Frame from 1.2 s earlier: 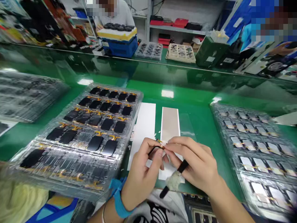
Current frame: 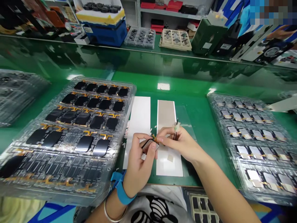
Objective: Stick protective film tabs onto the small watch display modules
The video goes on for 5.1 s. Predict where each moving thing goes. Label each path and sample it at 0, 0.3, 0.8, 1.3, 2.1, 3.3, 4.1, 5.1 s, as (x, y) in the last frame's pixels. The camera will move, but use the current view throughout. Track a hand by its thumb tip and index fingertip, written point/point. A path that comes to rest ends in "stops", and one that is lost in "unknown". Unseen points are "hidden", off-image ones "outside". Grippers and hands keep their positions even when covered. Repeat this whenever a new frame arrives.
black tweezers with taped handle: (176, 131) (176, 130) (178, 135) (206, 140) (210, 159) (197, 155) (198, 155) (232, 163)
small watch display module: (150, 144) (152, 144) (153, 145) (157, 145) (161, 151) (161, 150) (161, 150) (188, 164)
small beige film tab: (170, 159) (170, 159) (170, 159) (170, 159) (175, 155) (165, 150) hidden hidden
left hand: (154, 142)/(151, 142) (156, 143)/(154, 144) (154, 142)/(153, 143) (157, 143)/(158, 146) (164, 147)/(163, 150) (159, 144)/(161, 146) (162, 147)/(159, 146) (192, 165)/(191, 167)
right hand: (156, 138)/(157, 144) (156, 141)/(157, 147) (157, 141)/(159, 147) (195, 140)/(185, 148) (195, 155)/(199, 155) (183, 150)/(188, 151) (182, 151)/(188, 151) (213, 163)/(214, 162)

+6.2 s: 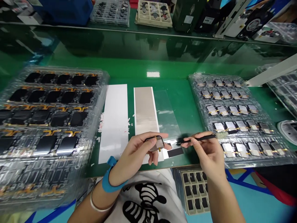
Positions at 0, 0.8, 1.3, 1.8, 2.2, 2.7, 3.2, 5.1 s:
black tweezers with taped handle: (206, 138) (225, 159) (190, 158) (188, 155) (187, 156) (186, 157) (200, 146) hidden
small watch display module: (155, 144) (150, 145) (148, 139) (147, 139) (148, 139) (148, 138) (149, 141) hidden
left hand: (157, 136)/(169, 136) (159, 142)/(166, 131) (151, 142)/(157, 119) (150, 139)/(155, 117) (150, 139)/(155, 117) (150, 140)/(156, 119) (151, 142)/(158, 121) outside
right hand: (192, 137)/(195, 138) (201, 152)/(214, 154) (169, 149)/(178, 150) (167, 146)/(176, 147) (167, 147)/(175, 148) (165, 148)/(172, 150) (187, 141)/(189, 139) unknown

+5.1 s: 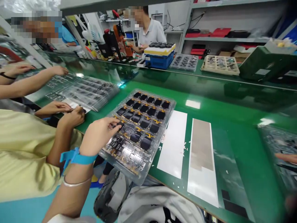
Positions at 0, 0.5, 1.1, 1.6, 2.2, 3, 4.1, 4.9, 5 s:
black tweezers with taped handle: hidden (281, 164) (217, 180) (219, 154) (217, 149) (220, 158) (241, 180) (251, 184) (253, 185)
small watch display module: (119, 126) (163, 150) (198, 158) (205, 177) (191, 157) (191, 157) (198, 160) stops
left hand: (121, 124)/(120, 123) (157, 145)/(160, 150) (202, 160)/(204, 160) (208, 178)/(212, 184) (194, 156)/(194, 157) (193, 156)/(192, 157) (199, 162)/(200, 163) (193, 151)/(195, 155) (193, 151)/(195, 155)

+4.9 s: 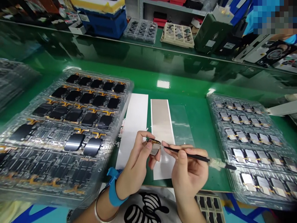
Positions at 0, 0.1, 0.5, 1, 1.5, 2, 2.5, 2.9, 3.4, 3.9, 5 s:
black tweezers with taped handle: (199, 158) (200, 159) (196, 157) (196, 158) (225, 152) (217, 161) (215, 159) (235, 169) (209, 172) (201, 162) (200, 163)
small watch display module: (154, 147) (153, 147) (154, 147) (154, 148) (164, 155) (182, 173) (181, 173) (167, 159) (156, 147) stops
left hand: (150, 139)/(153, 141) (150, 139)/(154, 141) (151, 141)/(155, 143) (152, 142)/(154, 144) (166, 155)/(166, 156) (180, 174)/(186, 175) (178, 174)/(182, 177) (173, 160)/(178, 154) (159, 148)/(167, 132) (158, 148)/(163, 128) (156, 147)/(162, 128)
right hand: (181, 150)/(186, 152) (181, 151)/(186, 152) (179, 148)/(182, 151) (177, 149)/(180, 152) (204, 151)/(210, 150) (200, 161)/(199, 161) (199, 159)/(201, 160) (211, 162)/(223, 164) (176, 157)/(189, 160) (173, 152)/(184, 154) (171, 152)/(182, 154)

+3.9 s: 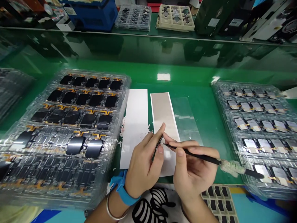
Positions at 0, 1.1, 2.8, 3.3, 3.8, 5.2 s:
black tweezers with taped handle: (211, 160) (210, 161) hidden hidden (210, 188) (160, 126)
small watch display module: (3, 170) (3, 170) outside hidden (174, 172) (169, 163)
left hand: (161, 146)/(165, 123) (159, 145)/(164, 123) (15, 161)/(18, 151) outside (162, 170)/(168, 172) (172, 164)/(176, 165)

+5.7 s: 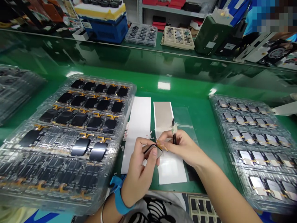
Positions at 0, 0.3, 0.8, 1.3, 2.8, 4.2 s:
black tweezers with taped handle: (174, 133) (175, 133) (173, 139) (199, 142) (207, 155) (199, 154)
small watch display module: (151, 149) (152, 150) (153, 149) (157, 146) (155, 148) (156, 150)
left hand: (154, 148)/(153, 150) (154, 147)/(153, 149) (154, 146)/(152, 147) (158, 147)/(159, 147) (161, 146)/(156, 144) (154, 144)/(157, 145)
right hand: (156, 144)/(159, 149) (158, 146)/(158, 152) (155, 144)/(160, 152) (187, 142)/(179, 149) (188, 148)/(196, 150) (181, 146)/(188, 150)

